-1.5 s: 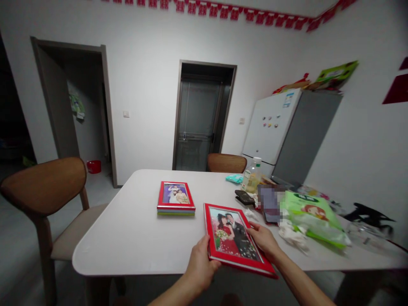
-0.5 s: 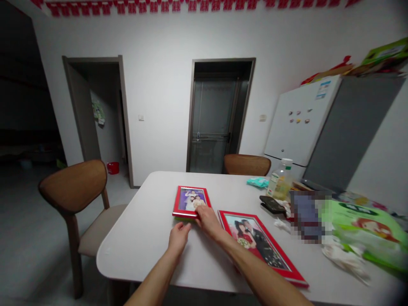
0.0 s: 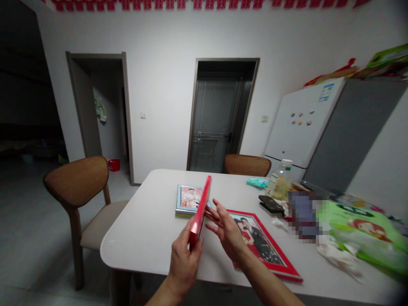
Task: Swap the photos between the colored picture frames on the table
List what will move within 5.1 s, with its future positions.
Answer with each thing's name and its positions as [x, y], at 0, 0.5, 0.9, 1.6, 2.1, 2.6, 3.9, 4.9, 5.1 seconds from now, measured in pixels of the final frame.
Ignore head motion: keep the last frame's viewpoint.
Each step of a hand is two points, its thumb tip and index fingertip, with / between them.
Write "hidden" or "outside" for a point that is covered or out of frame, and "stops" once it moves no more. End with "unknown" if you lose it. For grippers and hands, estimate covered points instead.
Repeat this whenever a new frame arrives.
smaller red picture frame: [201, 211] [200, 253] [198, 252] [199, 253] [197, 251] [196, 251] [199, 251] [200, 251] [203, 249]
brown backing board with stand: hidden [201, 252] [198, 250] [196, 253] [193, 248] [193, 248] [193, 248] [151, 243] [143, 241]
left hand: [199, 237]/[197, 221] [222, 297]/[232, 282] [215, 305]/[220, 276] [194, 305]/[191, 259] [193, 304]/[192, 262] [194, 305]/[194, 260] [194, 284]/[190, 252] [143, 243]/[143, 227] [179, 258]/[180, 236]
right hand: [218, 210]/[212, 201] [218, 245]/[212, 233] [219, 249]/[214, 239] [211, 246]/[206, 240] [195, 267]/[192, 270] [180, 237]/[181, 241] [204, 250]/[197, 236] [218, 243]/[213, 227] [218, 235]/[219, 220]

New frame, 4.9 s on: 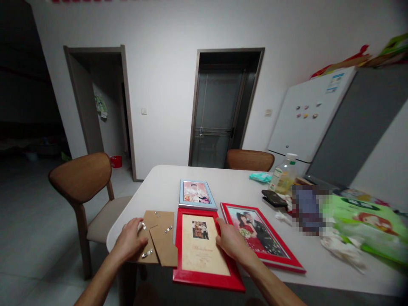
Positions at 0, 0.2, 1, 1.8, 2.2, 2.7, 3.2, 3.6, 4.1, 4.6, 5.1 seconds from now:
brown backing board with stand: [156, 237] [149, 235] [149, 235] [149, 235] [149, 235] [149, 235] [149, 235] [149, 235] [154, 238] [157, 231] [191, 243]
purple wedding photo with cream back: [203, 243] [205, 243] [172, 233] [176, 240] [174, 236] [192, 228] [207, 240] [205, 243] stops
left hand: [148, 237]/[147, 221] [184, 251]/[184, 230] [161, 241]/[159, 222] [168, 259]/[169, 239] [178, 265]/[183, 237] [183, 230]/[183, 219] [192, 262]/[195, 242] [197, 268]/[200, 251] [139, 267]/[148, 241] [147, 244]/[150, 236] [189, 259]/[195, 253]
right hand: [221, 236]/[217, 221] [221, 229]/[222, 215] [224, 230]/[222, 218] [218, 235]/[216, 232] [190, 231]/[191, 214] [203, 224]/[199, 218] unknown

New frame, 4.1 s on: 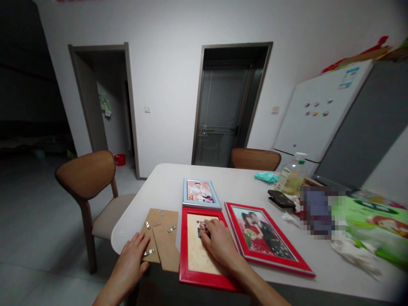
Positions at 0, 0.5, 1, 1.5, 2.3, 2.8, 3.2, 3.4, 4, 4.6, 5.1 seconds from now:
brown backing board with stand: [158, 236] [162, 230] [200, 244] [212, 243] [210, 243] [207, 245] [208, 243] [206, 243] [204, 243] stops
left hand: [143, 263]/[151, 238] [151, 241]/[153, 233] [193, 258]/[199, 252] [205, 269]/[210, 260] [208, 292]/[201, 251] [207, 294]/[200, 251] [207, 291]/[201, 253] [205, 293]/[201, 252] [205, 294]/[201, 255] [205, 296]/[199, 251] [207, 298]/[201, 256]
right hand: [202, 231]/[202, 223] [165, 247]/[168, 233] [230, 269]/[215, 250] [237, 274]/[224, 254] [218, 238]/[217, 238] [215, 254]/[208, 245] [211, 281]/[206, 278] [205, 254]/[196, 246] [194, 238]/[186, 235] [201, 215]/[201, 220] [201, 213]/[202, 216]

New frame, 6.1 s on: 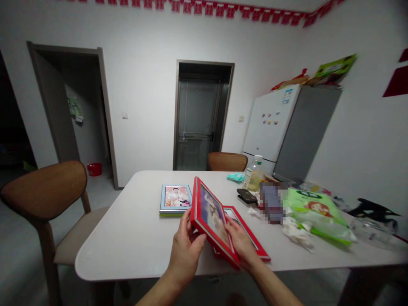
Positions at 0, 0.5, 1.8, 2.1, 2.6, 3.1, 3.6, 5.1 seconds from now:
smaller red picture frame: [212, 219] [234, 227] [231, 229] stops
purple wedding photo with cream back: [214, 217] [234, 225] [230, 228] stops
light blue picture frame: [177, 198] [177, 198] [165, 214] [178, 236] [176, 251] stops
brown backing board with stand: hidden hidden hidden [177, 237] [176, 249] [176, 249] [175, 247] [175, 246]
pink portrait photo with cream back: [177, 197] [177, 197] [167, 212] hidden hidden hidden hidden hidden
left hand: [205, 236]/[192, 211] [218, 253]/[219, 233] [167, 230]/[165, 219] [178, 273]/[188, 253] [182, 293]/[194, 277] [167, 296]/[169, 281] [167, 297]/[171, 272] [168, 299]/[169, 280]
right hand: [224, 222]/[221, 213] [247, 223]/[244, 216] [174, 226]/[171, 215] [191, 224]/[185, 221] [196, 248]/[192, 233] [192, 242]/[188, 240] [182, 255]/[177, 250] [164, 239]/[163, 241]

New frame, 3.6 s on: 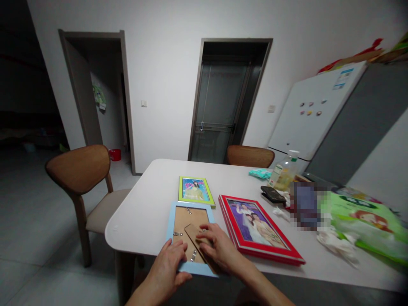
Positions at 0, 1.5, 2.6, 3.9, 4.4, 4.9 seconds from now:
brown backing board with stand: [194, 234] [193, 233] [193, 233] [167, 230] [169, 233] [143, 225]
left hand: [186, 278]/[190, 256] [187, 279]/[189, 263] [185, 262]/[183, 237] [153, 226]/[153, 227] [155, 229]/[156, 231] [127, 222]/[128, 221]
right hand: [202, 242]/[196, 237] [182, 225]/[181, 227] [199, 237]/[195, 227] [202, 238]/[196, 230] [192, 243]/[191, 247] [204, 236]/[202, 233]

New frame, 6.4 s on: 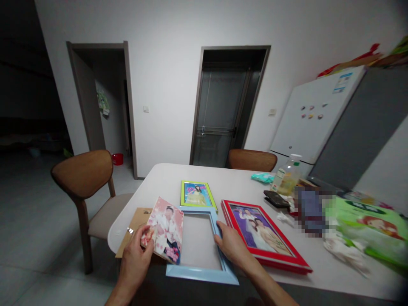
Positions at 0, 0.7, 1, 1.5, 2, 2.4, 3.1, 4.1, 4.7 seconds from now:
brown backing board with stand: [137, 231] [137, 231] [137, 231] [137, 231] [137, 231] [137, 231] [148, 228] [202, 238] [204, 240]
pink portrait photo with cream back: [164, 229] [168, 236] [169, 215] [203, 240] [199, 240] [198, 241] [200, 241] hidden hidden
left hand: [153, 238]/[152, 227] [172, 264]/[176, 237] [168, 229]/[170, 220] [183, 252]/[181, 233] [190, 269]/[191, 251] [178, 266]/[183, 245] [138, 247]/[151, 237] [200, 273]/[206, 261] [198, 284]/[198, 261]

